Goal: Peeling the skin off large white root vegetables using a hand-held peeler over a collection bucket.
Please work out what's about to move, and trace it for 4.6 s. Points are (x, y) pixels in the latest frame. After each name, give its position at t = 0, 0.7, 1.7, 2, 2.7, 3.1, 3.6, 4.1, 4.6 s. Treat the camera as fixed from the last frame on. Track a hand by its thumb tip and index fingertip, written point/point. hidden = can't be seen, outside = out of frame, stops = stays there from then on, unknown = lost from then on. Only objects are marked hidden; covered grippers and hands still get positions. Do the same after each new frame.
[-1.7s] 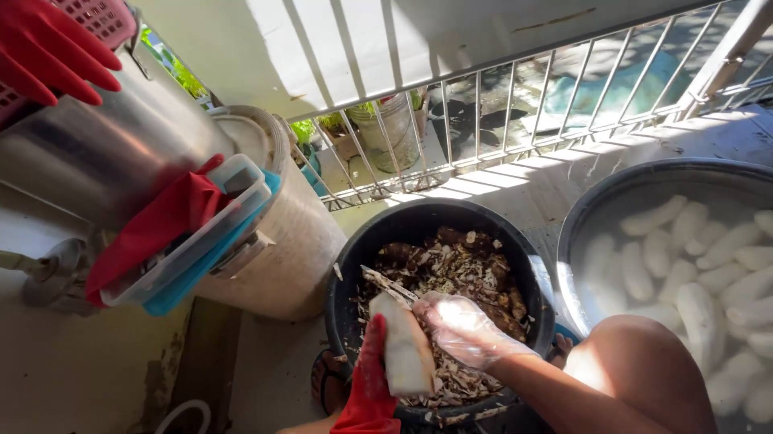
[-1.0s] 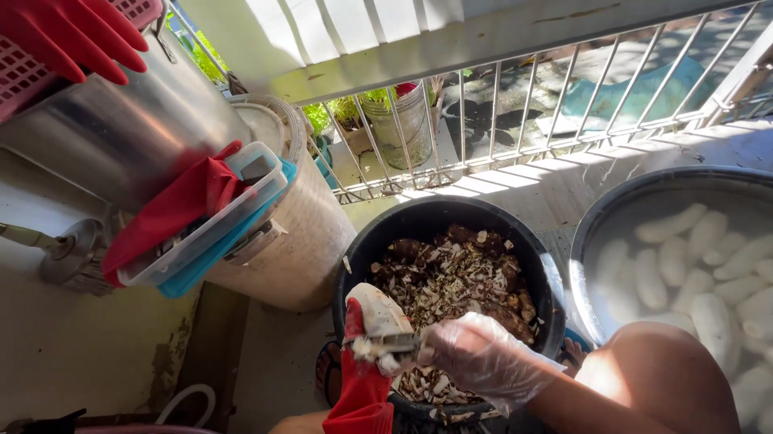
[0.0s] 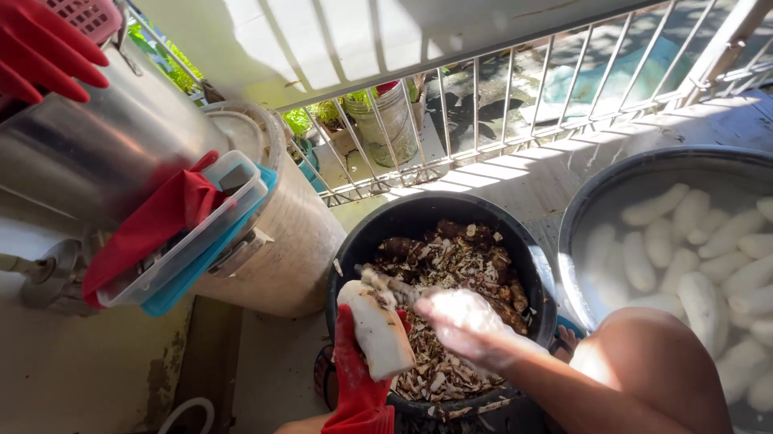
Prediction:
thick peeled white cassava root: (377, 330) (405, 355) (388, 329) (374, 329) (377, 335) (381, 341) (380, 337) (403, 353) (396, 339)
yellow-handled peeler: (396, 288) (411, 279) (392, 316) (403, 311) (411, 329) (405, 287) (408, 324) (416, 286) (405, 318)
left hand: (344, 311)/(369, 296) (367, 324)/(395, 305) (361, 318)/(384, 304) (343, 314)/(369, 294) (345, 314)/(366, 300) (349, 318)/(386, 306) (367, 326)/(362, 293) (402, 359)/(379, 294) (402, 339)/(379, 291)
right hand: (416, 306)/(420, 318) (444, 303)/(441, 297) (419, 313)/(418, 340) (422, 322)/(437, 325) (440, 340)/(434, 313) (422, 305)/(450, 319) (437, 341)/(431, 314) (427, 302)/(442, 302) (433, 327)/(436, 320)

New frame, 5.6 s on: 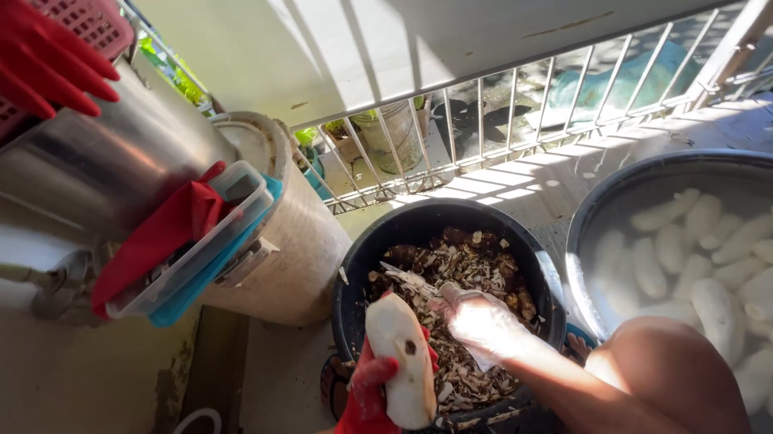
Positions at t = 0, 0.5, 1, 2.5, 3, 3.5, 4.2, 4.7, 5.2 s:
thick peeled white cassava root: (402, 358) (373, 344) (376, 346) (376, 340) (385, 335) (387, 341) (380, 333) (371, 347) (385, 342)
yellow-handled peeler: (423, 287) (429, 343) (410, 332) (408, 334) (394, 356) (408, 337) (390, 356) (406, 299) (403, 295)
left hand: (389, 355)/(403, 314) (345, 322)/(364, 299) (343, 324)/(380, 310) (340, 315)/(375, 305) (364, 314)/(371, 326) (355, 310)/(392, 311) (352, 322)/(362, 328) (337, 314)/(382, 305) (355, 311)/(399, 310)
right hand: (426, 297)/(443, 310) (447, 348)/(483, 352) (428, 347)/(452, 366) (428, 360)/(438, 342) (424, 338)/(418, 350) (436, 340)/(423, 341) (418, 352)/(416, 355) (424, 312)/(440, 331) (425, 312)/(431, 324)

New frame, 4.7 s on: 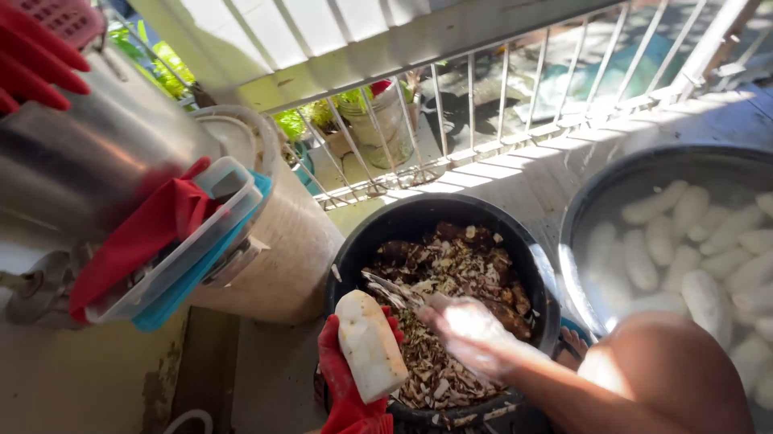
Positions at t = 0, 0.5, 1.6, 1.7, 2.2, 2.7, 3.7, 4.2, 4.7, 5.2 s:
thick peeled white cassava root: (370, 345) (383, 340) (377, 346) (369, 332) (397, 351) (406, 326) outside hidden hidden hidden
yellow-handled peeler: (403, 295) (400, 292) (394, 307) (383, 347) (401, 290) (422, 309) (460, 343) stops
left hand: (334, 312)/(379, 302) (352, 308)/(396, 307) (344, 316)/(375, 312) (338, 315)/(364, 313) (362, 313)/(409, 315) (371, 308)/(390, 291) (392, 308)/(392, 308) (397, 321)/(396, 326) (398, 321)/(396, 323) (407, 330)/(397, 322)
right hand: (422, 309)/(439, 327) (424, 309)/(429, 320) (417, 322)/(419, 336) (416, 352)/(412, 363) (434, 311)/(433, 323) (427, 315)/(424, 299) outside unknown

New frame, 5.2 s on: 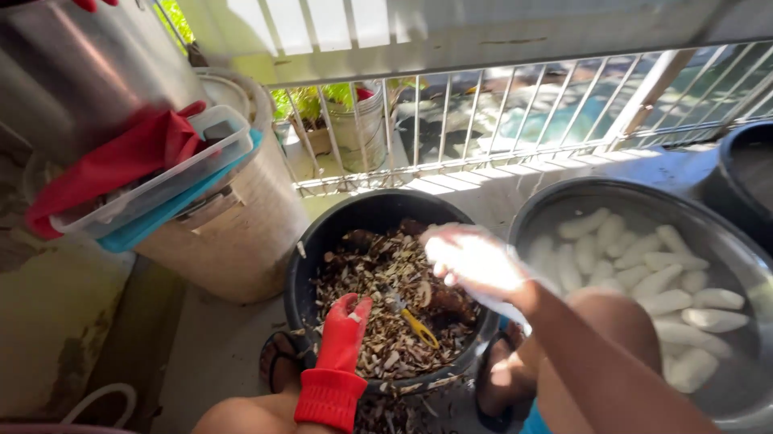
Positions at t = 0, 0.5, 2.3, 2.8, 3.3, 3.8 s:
tapered brown-skinned cassava root: (451, 301) (451, 301) (370, 211) (359, 205) (367, 210) (379, 231)
black Y-shaped peeler: hidden hidden (392, 158) (371, 133) (366, 150) (356, 160)
left hand: (367, 297)/(356, 293) (367, 346)/(350, 338) (343, 207)/(380, 216) (334, 203)/(360, 198) (356, 200)/(368, 191) (362, 221)/(373, 211)
right hand: (447, 241)/(435, 250) (411, 330)/(420, 335) (441, 190)/(426, 181) (393, 202)/(378, 193) (376, 199)/(370, 197) (378, 205)/(373, 204)

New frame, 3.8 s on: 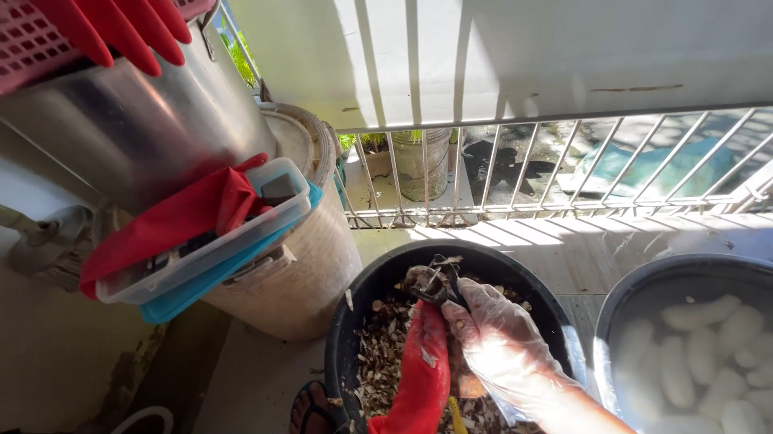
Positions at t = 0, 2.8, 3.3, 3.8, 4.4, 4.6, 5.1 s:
tapered brown-skinned cassava root: (447, 328) (387, 364) (393, 373) (405, 379) (394, 384) (431, 406) (421, 390)
black Y-shaped peeler: (437, 285) (377, 328) (415, 356) (450, 420) (439, 417) (430, 353) (435, 374)
left hand: (426, 308)/(440, 291) (366, 345)/(385, 318) (367, 352)/(390, 332) (381, 358)/(416, 347) (373, 363)/(396, 342) (405, 375)/(426, 355) (405, 378)/(419, 353)
right hand: (450, 305)/(444, 300) (393, 341)/(402, 350) (446, 372)/(426, 370) outside/(444, 430) (450, 418)/outside (448, 381)/(443, 350) (440, 394)/(433, 408)

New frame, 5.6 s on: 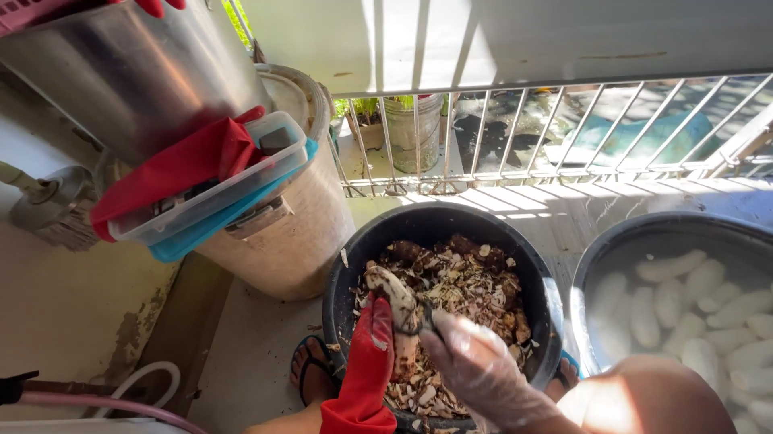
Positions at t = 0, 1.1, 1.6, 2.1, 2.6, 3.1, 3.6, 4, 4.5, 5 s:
tapered brown-skinned cassava root: (400, 316) (391, 318) (384, 315) (404, 321) (391, 302) (354, 305) (363, 310) (394, 303) (412, 321) (418, 316)
black Y-shaped peeler: (417, 322) (414, 326) (407, 328) (414, 290) (409, 314) (404, 347) (413, 329) (432, 288) (431, 270) (434, 266)
left hand: (378, 311)/(383, 294) (373, 291)/(406, 294) (374, 299)/(403, 302) (398, 312)/(402, 291) (390, 306)/(380, 283) (381, 280)/(392, 271) (319, 286)/(364, 273) (381, 309)/(390, 291) (389, 310)/(417, 303) (400, 313)/(418, 312)
right hand: (422, 331)/(432, 330) (428, 329)/(416, 327) (422, 335)/(431, 363) (419, 305)/(417, 316) (416, 326)/(407, 325) (414, 355)/(412, 343) (425, 345)/(420, 360) (446, 300)/(435, 318) (437, 280)/(422, 294) (456, 309)/(433, 299)

